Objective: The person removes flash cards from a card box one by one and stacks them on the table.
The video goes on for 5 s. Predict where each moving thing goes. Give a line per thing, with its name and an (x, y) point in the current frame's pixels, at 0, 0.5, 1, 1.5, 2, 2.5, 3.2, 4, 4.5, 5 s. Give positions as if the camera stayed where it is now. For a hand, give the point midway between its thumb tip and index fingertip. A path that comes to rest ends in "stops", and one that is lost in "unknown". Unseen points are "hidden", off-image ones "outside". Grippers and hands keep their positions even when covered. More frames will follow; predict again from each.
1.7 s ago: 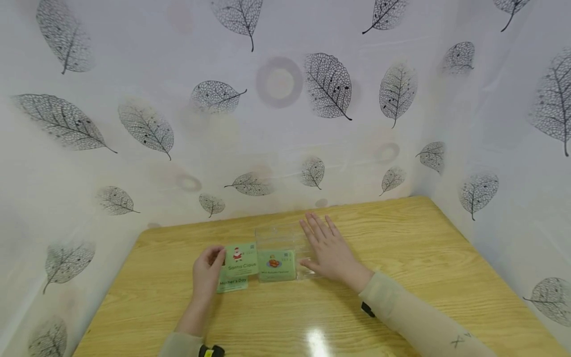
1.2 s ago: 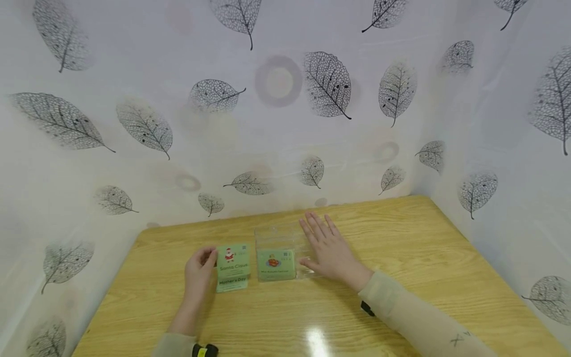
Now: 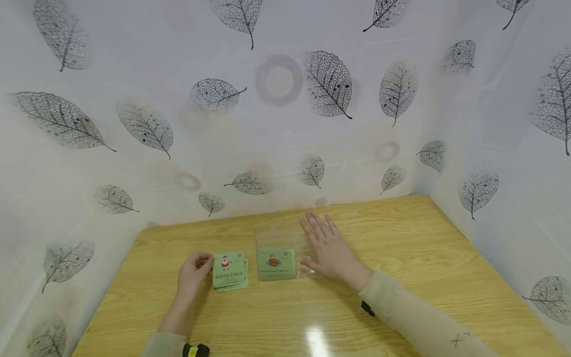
green Santa Claus flash card: (228, 270) (229, 273) (230, 274) (229, 273) (234, 280) stops
left hand: (211, 259) (212, 263) (213, 264) (213, 264) (211, 263) (211, 262) (214, 260) (222, 258) (230, 259) (237, 259)

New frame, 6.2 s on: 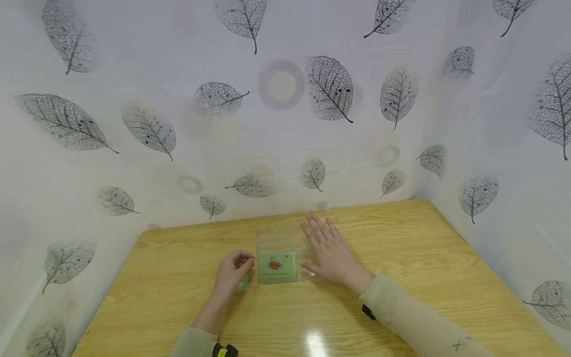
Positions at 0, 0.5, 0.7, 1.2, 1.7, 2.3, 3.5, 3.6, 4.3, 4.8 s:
left hand: (252, 262) (255, 260) (256, 260) (257, 260) (259, 261) (259, 261) (258, 257) (257, 256) (257, 254) (256, 251)

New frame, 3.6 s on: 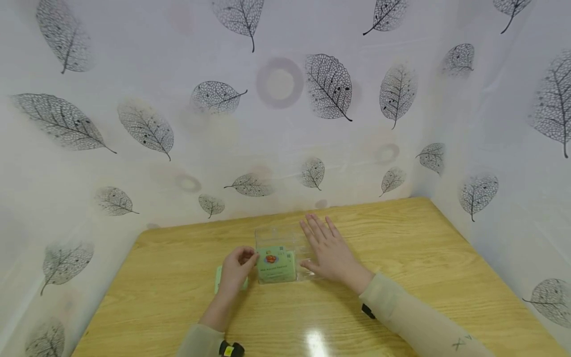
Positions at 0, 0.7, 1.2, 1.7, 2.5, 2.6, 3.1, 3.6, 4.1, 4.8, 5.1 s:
green Mid-Autumn Festival flash card: (273, 261) (272, 258) (271, 256) (270, 255) (265, 256) (264, 256) (261, 257) (257, 258) (254, 259) (250, 260) (247, 261)
left hand: (257, 256) (256, 253) (255, 250) (253, 249) (248, 249) (248, 249) (246, 250) (242, 250) (239, 251) (234, 253) (232, 252)

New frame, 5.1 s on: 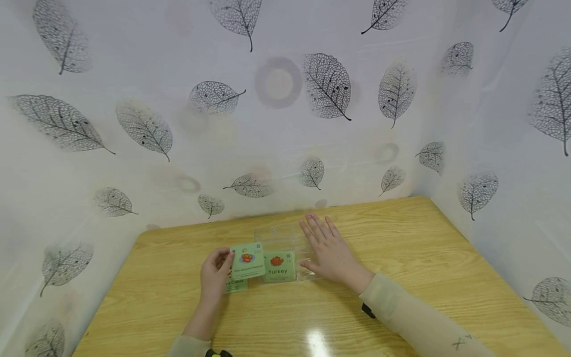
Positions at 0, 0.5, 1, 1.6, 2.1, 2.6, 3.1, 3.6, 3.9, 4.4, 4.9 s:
green Mid-Autumn Festival flash card: (247, 261) (245, 261) (241, 263) (232, 266) (229, 270) (229, 274) stops
left hand: (231, 253) (229, 253) (224, 256) (216, 258) (212, 262) (212, 265) stops

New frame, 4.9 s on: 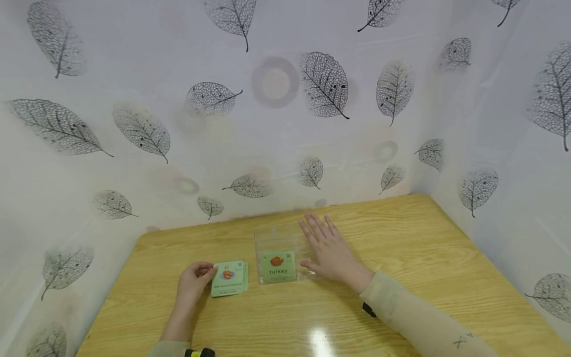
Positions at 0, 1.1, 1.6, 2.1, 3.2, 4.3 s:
left hand: (212, 269) (211, 268) (211, 267) (212, 266) (224, 263) (238, 261)

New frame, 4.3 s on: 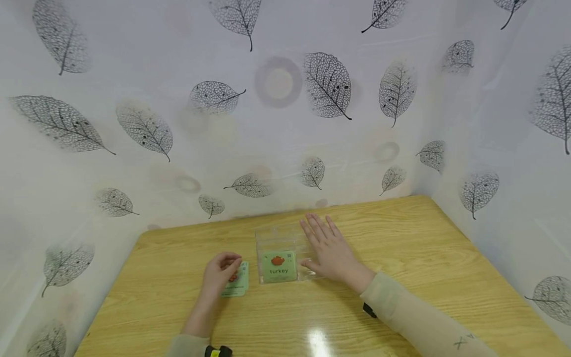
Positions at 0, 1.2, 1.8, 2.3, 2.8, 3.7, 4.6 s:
left hand: (239, 260) (252, 261) (257, 261) stops

